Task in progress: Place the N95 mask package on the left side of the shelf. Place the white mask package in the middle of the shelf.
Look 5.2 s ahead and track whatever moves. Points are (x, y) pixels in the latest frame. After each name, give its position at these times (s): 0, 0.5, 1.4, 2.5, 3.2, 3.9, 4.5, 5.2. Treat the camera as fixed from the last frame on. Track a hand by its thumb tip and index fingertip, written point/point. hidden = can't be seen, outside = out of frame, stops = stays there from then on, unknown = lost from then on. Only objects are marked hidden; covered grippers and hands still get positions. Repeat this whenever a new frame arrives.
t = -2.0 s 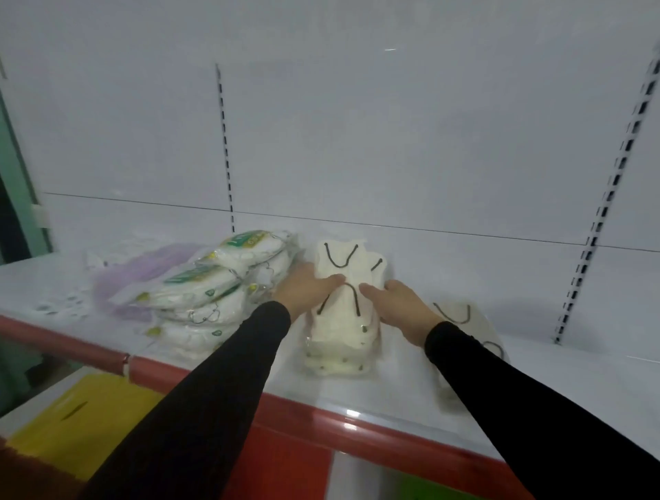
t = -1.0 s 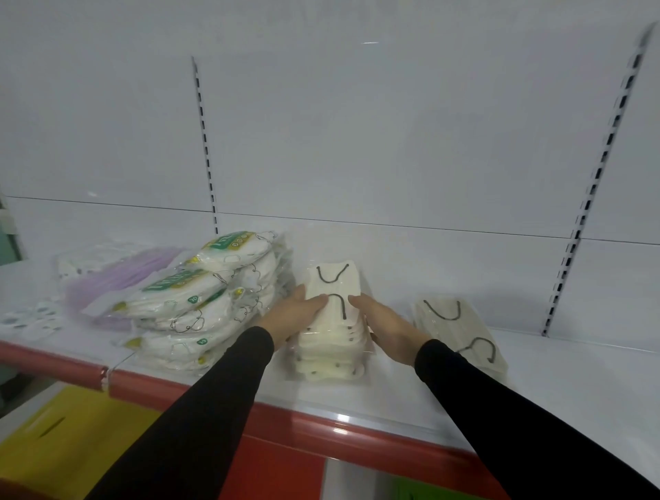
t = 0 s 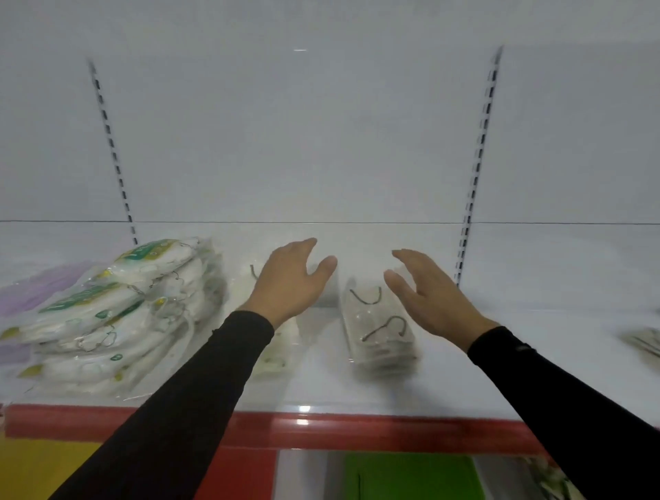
N95 mask package with green label: hidden outside outside (655, 269) (213, 278) (106, 250) (112, 259) hidden
left hand: (332, 255)/(313, 236) (641, 321)/(597, 282) outside (618, 277)/(587, 267) (187, 286)/(168, 265) (77, 250)/(62, 235) (111, 255)/(112, 231) (531, 321)/(505, 275)
right hand: (387, 271)/(393, 250) outside outside (657, 270)/(634, 276) (252, 282)/(269, 258) (132, 257)/(157, 240) (185, 252)/(213, 229) (658, 336)/outside

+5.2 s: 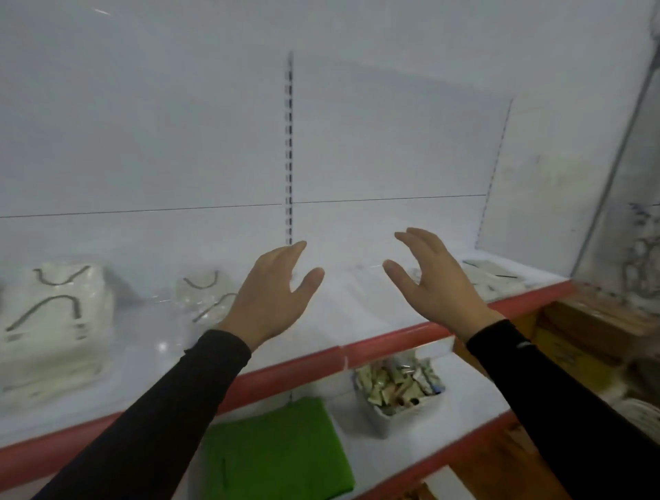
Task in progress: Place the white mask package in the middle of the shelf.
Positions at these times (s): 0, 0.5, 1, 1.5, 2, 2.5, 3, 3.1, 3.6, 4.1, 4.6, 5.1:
beige mask packages with black loops: (490, 278) (490, 278) (473, 282) (482, 275) (479, 273) (466, 274) (455, 270) (452, 266) (405, 234) (379, 253) (283, 256) (214, 282)
left hand: (319, 267)/(304, 237) (452, 279)/(433, 263) (463, 280)/(449, 279) (480, 269)/(453, 265) (475, 269)/(451, 263) (463, 268)/(445, 266) (447, 253)/(426, 257) (452, 247)/(433, 263) (420, 246)/(396, 232) (399, 262)/(374, 248) (300, 245)/(258, 249) (218, 266)/(189, 287)
right hand: (387, 261)/(397, 234) (510, 274)/(512, 258) (495, 267)/(502, 262) (493, 255)/(512, 262) (491, 250)/(490, 258) (478, 257)/(485, 262) (467, 259)/(458, 263) (464, 254)/(453, 256) (420, 237)/(419, 218) (392, 251)/(390, 242) (307, 248)/(296, 253) (232, 270)/(236, 284)

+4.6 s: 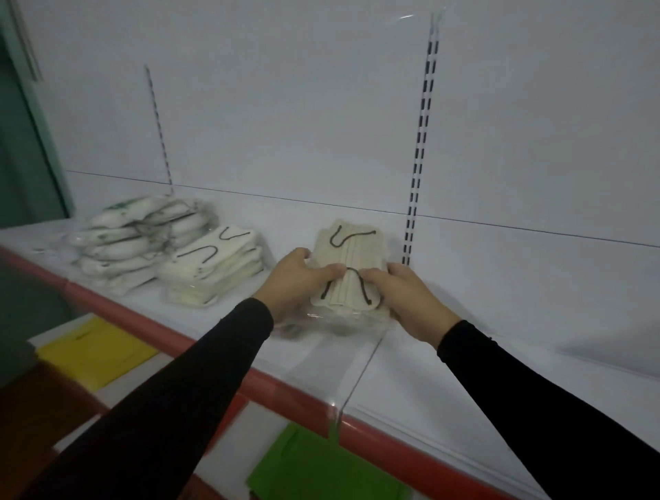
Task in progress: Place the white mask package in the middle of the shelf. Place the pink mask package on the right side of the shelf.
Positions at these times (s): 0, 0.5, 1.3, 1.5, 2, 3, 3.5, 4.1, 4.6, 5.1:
beige mask packages with black loops: (349, 270) (297, 271) (299, 268) (296, 267) (275, 260) stops
left hand: (346, 264)/(318, 253) (288, 258)/(278, 269) (281, 257)/(275, 253) (278, 248)/(273, 238) (176, 229)/(178, 213) outside (39, 222)/(46, 213) (60, 223)/(92, 233) (69, 237)/(96, 226) (65, 248)/(94, 224)
right hand: (360, 270)/(354, 272) (297, 266)/(307, 282) (307, 260)/(323, 280) (315, 257)/(334, 273) (220, 225)/(241, 196) outside/(2, 202) (51, 202)/(75, 188) (77, 218)/(106, 226) (87, 232)/(117, 247) (94, 224)/(109, 233)

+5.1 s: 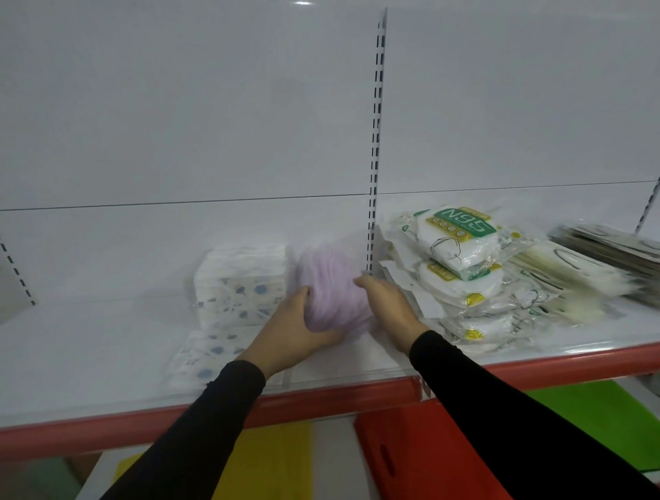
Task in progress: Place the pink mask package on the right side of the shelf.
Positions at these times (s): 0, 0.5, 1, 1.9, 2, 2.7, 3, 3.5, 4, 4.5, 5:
pink mask package: (333, 289) (334, 288) (336, 289) (336, 264) (336, 251) (349, 201) (494, 188) outside outside outside outside
left hand: (348, 334)/(314, 282) (353, 333)/(312, 280) (351, 352)/(322, 287) (307, 283)/(317, 272) (304, 268)/(302, 257) (342, 188)/(363, 201) (503, 175)/(461, 167) outside outside outside outside
right hand: (355, 277)/(354, 286) (356, 277)/(355, 278) (325, 283)/(338, 291) (330, 305)/(358, 273) (325, 298)/(356, 261) (372, 252)/(382, 214) (559, 181)/(516, 204) outside outside outside outside

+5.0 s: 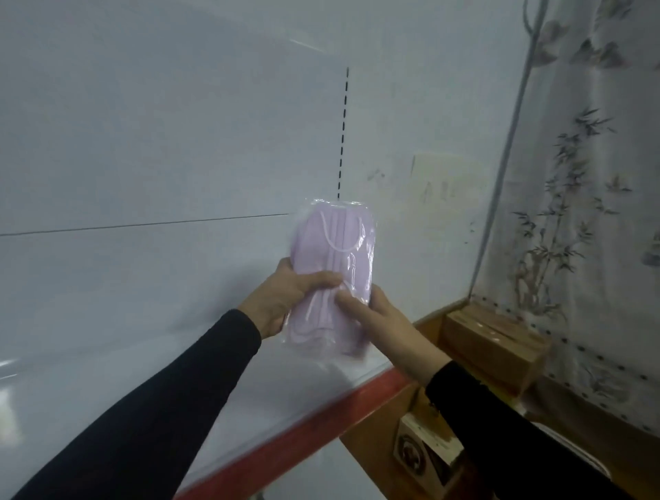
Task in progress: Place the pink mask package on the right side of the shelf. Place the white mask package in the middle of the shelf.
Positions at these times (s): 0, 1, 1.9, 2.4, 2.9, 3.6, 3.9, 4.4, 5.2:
pink mask package: (330, 278) (307, 306) (300, 297) (296, 291) (294, 291) (298, 288) (296, 290) (297, 291) (304, 286)
left hand: (349, 277)/(319, 266) (325, 316)/(309, 262) (295, 318)/(228, 273) (289, 318)/(238, 265) (283, 319)/(242, 268) (283, 315)/(250, 266) (289, 309)/(234, 259) (292, 298)/(257, 270) (252, 283)/(220, 273)
right hand: (336, 291)/(337, 277) (337, 297)/(331, 246) (334, 300)/(326, 253) (333, 297)/(333, 244) (331, 299)/(324, 261) (334, 292)/(328, 238) (328, 293)/(319, 250) (327, 296)/(324, 255) (334, 248)/(329, 228)

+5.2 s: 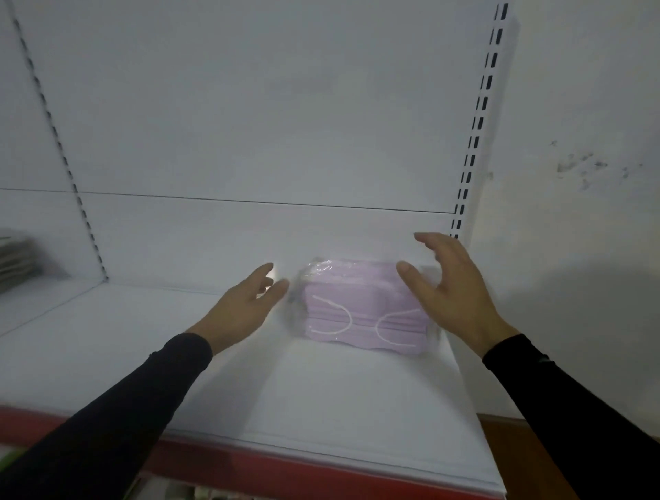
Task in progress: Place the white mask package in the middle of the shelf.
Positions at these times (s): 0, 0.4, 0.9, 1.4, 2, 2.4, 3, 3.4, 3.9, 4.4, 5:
beige mask packages with black loops: (12, 247) (12, 247) (12, 247) (12, 247) (19, 266) (23, 261) (108, 247) (217, 286) (213, 311) (232, 293) (247, 289)
left hand: (284, 279)/(274, 260) (85, 299)/(79, 264) outside outside outside outside outside (116, 290)/(139, 265) (136, 317)/(174, 275) (145, 301)/(151, 269) (167, 294)/(169, 265)
right hand: (402, 267)/(414, 238) (211, 277)/(228, 230) outside outside outside outside outside/(28, 247) (163, 282)/(251, 251) (176, 311)/(211, 274) (209, 292)/(236, 267) (232, 296)/(253, 275)

